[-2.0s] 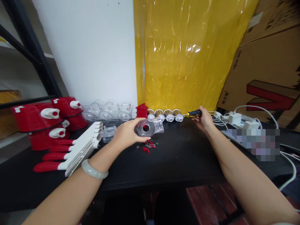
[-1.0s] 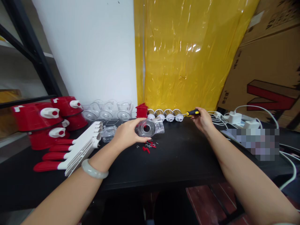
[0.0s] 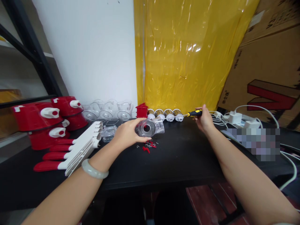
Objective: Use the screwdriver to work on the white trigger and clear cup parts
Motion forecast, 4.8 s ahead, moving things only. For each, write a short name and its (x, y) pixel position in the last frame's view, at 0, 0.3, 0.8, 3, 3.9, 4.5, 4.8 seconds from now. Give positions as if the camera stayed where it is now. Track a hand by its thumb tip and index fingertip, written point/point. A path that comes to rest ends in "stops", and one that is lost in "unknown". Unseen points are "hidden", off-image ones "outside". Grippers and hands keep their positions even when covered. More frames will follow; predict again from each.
right hand: (202, 103)/(197, 109) (201, 106)/(198, 107) (200, 105)/(198, 108) (199, 106)/(198, 109) (199, 105)/(199, 110) (197, 108)/(193, 110) (195, 108)/(193, 112)

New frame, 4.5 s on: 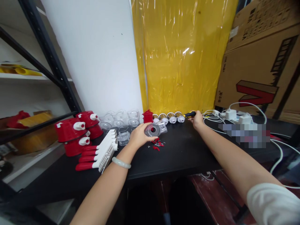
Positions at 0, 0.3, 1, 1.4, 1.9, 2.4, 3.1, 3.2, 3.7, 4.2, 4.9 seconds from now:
right hand: (195, 109)/(192, 111) (193, 110)/(192, 113) (198, 108)/(195, 111) (196, 109)/(196, 112) (196, 107)/(196, 112) (196, 112)/(194, 110) (199, 106)/(198, 110) (197, 105)/(198, 111) (195, 106)/(196, 110) stops

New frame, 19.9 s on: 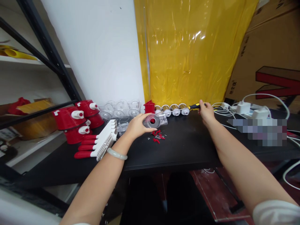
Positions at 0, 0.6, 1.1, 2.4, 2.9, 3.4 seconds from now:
right hand: (199, 98)/(200, 104) (204, 96)/(201, 103) (202, 100)/(201, 101) (206, 98)/(202, 102) (199, 99)/(204, 103) (204, 96)/(206, 103)

